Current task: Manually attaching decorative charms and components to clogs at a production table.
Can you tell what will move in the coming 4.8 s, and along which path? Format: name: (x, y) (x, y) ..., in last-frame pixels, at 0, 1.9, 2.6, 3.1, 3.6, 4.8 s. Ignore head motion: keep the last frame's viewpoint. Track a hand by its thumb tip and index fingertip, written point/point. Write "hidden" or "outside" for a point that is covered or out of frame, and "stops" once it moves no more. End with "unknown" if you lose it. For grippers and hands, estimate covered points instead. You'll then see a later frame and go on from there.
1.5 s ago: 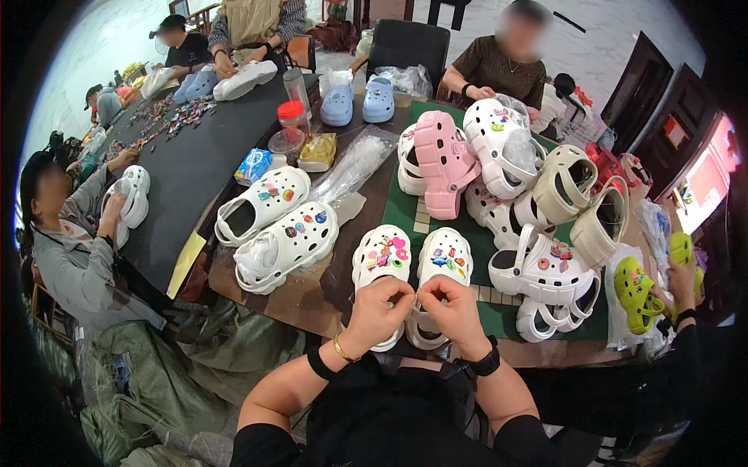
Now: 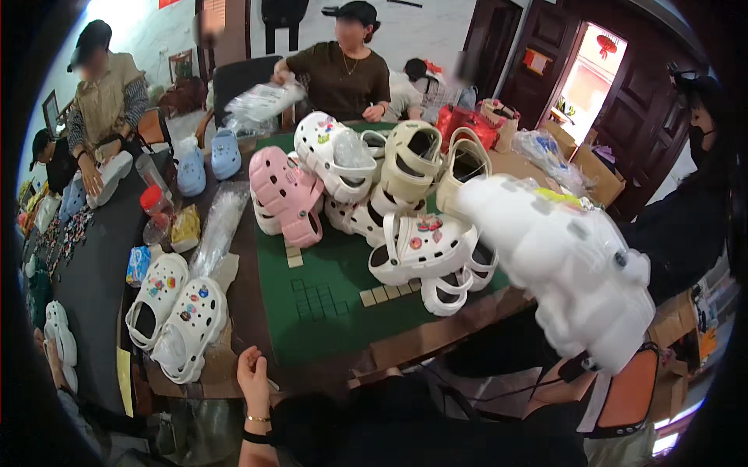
pair of white clogs with pink charms: (555, 266) (313, 160) stops
pair of white clogs with round colorful charms: (178, 315) (176, 316) (304, 320) (298, 323) (298, 318) (295, 323)
pair of white clogs with green and yellow charms: (61, 341) (61, 341) (61, 341) (61, 341) (61, 341) (166, 324)
left hand: (260, 360)/(254, 349) (151, 340)/(148, 333) (305, 358)/(296, 352) (297, 382)/(285, 373) (301, 372)/(288, 352) (174, 322)/(165, 326)
right hand: (601, 309)/(572, 327) (529, 267)/(531, 251) (353, 325)/(355, 293) (356, 314)/(351, 292) (350, 354)/(347, 344) (343, 354)/(337, 330)

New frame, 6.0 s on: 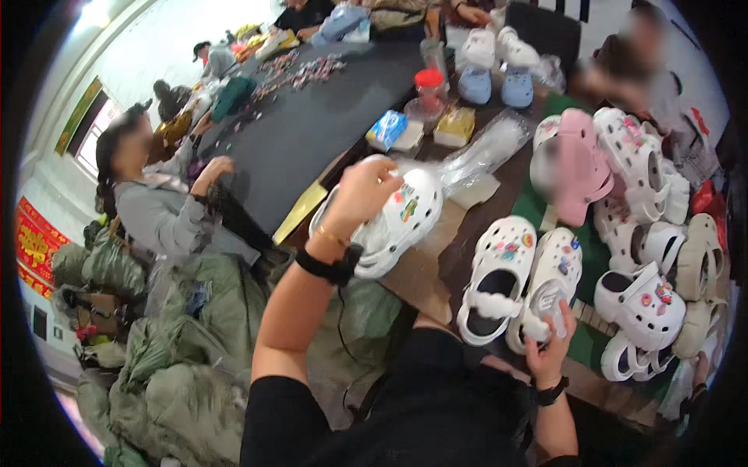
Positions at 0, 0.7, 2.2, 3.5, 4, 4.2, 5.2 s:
pair of white clogs with green and yellow charms: (386, 212) (365, 219) stops
thin clear plastic loop tie: hidden hidden hidden (429, 169) (470, 187) (488, 191) (535, 215)
left hand: (401, 182)/(393, 167) (429, 180)/(427, 180) (433, 176)/(432, 178) (427, 161)/(428, 159) (470, 190)/(471, 184) (475, 190)/(476, 183) (454, 205)/(449, 199)
right hand: (530, 338)/(547, 317) (513, 338)/(533, 320) (518, 338)/(536, 318) (525, 344)/(541, 326) (520, 220)/(522, 194) (474, 205)/(472, 183) (534, 229)/(532, 237)

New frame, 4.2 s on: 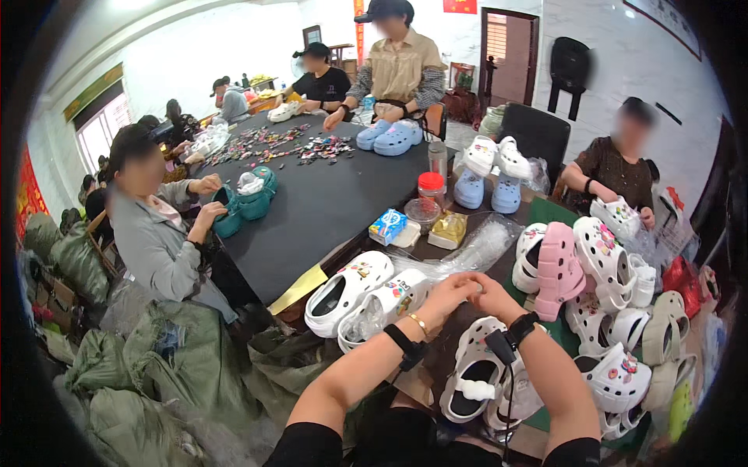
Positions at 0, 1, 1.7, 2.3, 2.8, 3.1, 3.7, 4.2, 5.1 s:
thin clear plastic loop tie: (480, 285) (524, 307) (573, 401) (463, 456) (450, 444) (454, 433) (456, 411) (471, 407) (505, 417)
left hand: (471, 284)/(471, 277) (445, 294)/(440, 288) (456, 302)/(451, 295) (454, 400)/(455, 415) (450, 450)/(439, 460) (441, 379)/(438, 382) (474, 379)/(472, 378) (496, 367)/(497, 370) (506, 397)/(509, 395)
right hand: (466, 297)/(466, 276) (522, 319)/(520, 326) (583, 397)/(575, 411) (468, 463)/(471, 462) (453, 436)/(449, 442) (454, 420)/(450, 437) (459, 403)/(453, 417) (460, 417)/(456, 415) (502, 427)/(514, 416)

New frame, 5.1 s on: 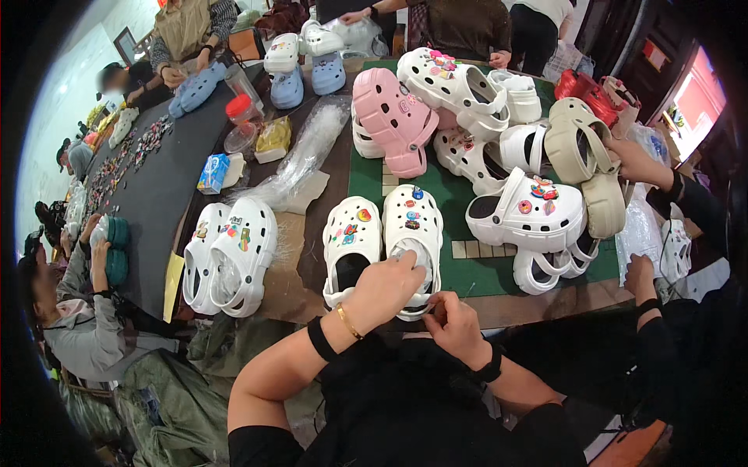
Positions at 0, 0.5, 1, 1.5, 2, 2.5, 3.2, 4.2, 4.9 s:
thin clear plastic loop tie: (423, 306) (432, 283) (436, 308) (424, 281) (435, 277) (434, 254) (387, 252) stops
left hand: (407, 285)/(410, 281) (421, 276)/(412, 278) (425, 267)/(406, 271) (424, 262)/(419, 265) (438, 268)/(437, 264) (424, 246)/(421, 251) (369, 251)/(374, 257) (381, 257)/(384, 257) (383, 258)/(385, 258)
right hand: (427, 317)/(432, 300) (435, 292)/(439, 273) (412, 352)/(431, 348) (410, 319)/(428, 313) (414, 320)/(430, 313) (440, 277)/(442, 262) (405, 249)/(401, 248) stops

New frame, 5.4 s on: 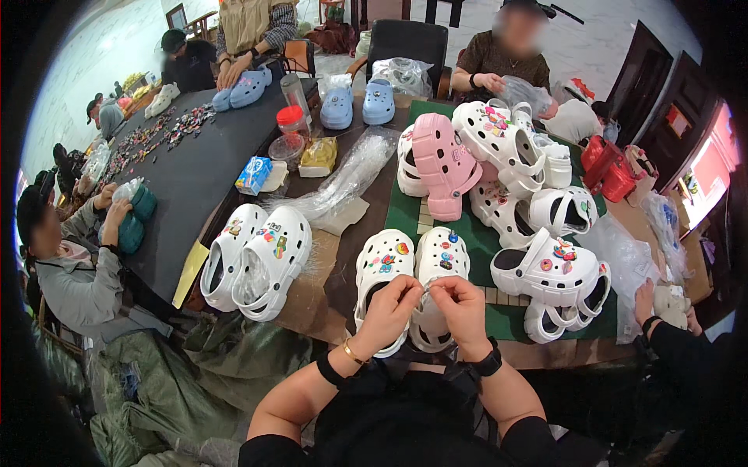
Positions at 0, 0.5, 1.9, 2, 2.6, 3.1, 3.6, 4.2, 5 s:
pair of white clogs with round colorful charms: (413, 286) (413, 286) (413, 286) (413, 286) (413, 286) (413, 286) (410, 291) (417, 296) (606, 242)
left hand: (418, 291)/(418, 291) (417, 296)/(416, 296) (434, 296)/(430, 295) (436, 296)/(431, 296) (433, 293)/(429, 293) (416, 295)/(414, 279) (238, 297)/(225, 280) (243, 319)/(231, 300) (229, 287)/(222, 279)
right hand: (434, 290)/(433, 287) (426, 297)/(425, 297) (439, 295)/(441, 297) (441, 294)/(443, 296) (444, 290)/(445, 292) (444, 295)/(444, 288) (433, 342)/(426, 308) (433, 320)/(426, 310) (627, 254)/(631, 245)

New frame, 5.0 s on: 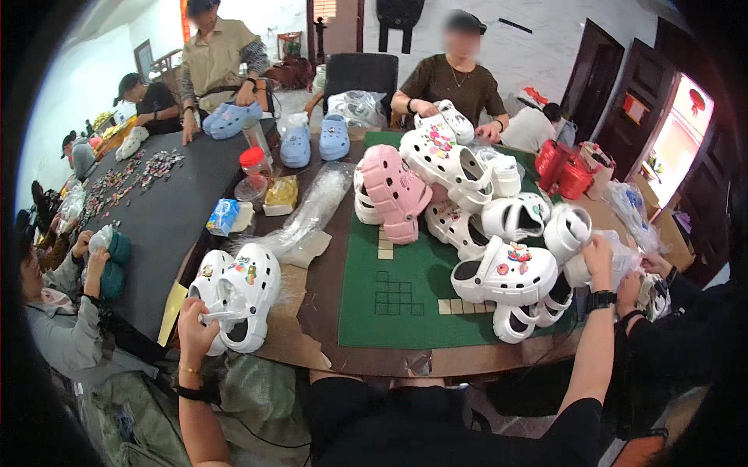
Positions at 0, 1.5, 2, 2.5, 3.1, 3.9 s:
pair of white clogs with round colorful charms: (569, 239) (518, 181) stops
pair of white clogs with green and yellow charms: (234, 298) (396, 306) (382, 306) stops
pair of teal clogs: (111, 263) (111, 263) (111, 263) (111, 263) (253, 271) (244, 255)
left hand: (211, 322)/(204, 314) (373, 348)/(354, 320) (336, 341)/(323, 320) (248, 321)/(240, 308) (227, 281)/(223, 268) (214, 257)/(211, 259)
right hand: (591, 246)/(594, 237) (448, 319)/(449, 295) (444, 307)/(442, 287) (442, 308)/(439, 293) (442, 317)/(436, 314) (438, 320)/(434, 316)

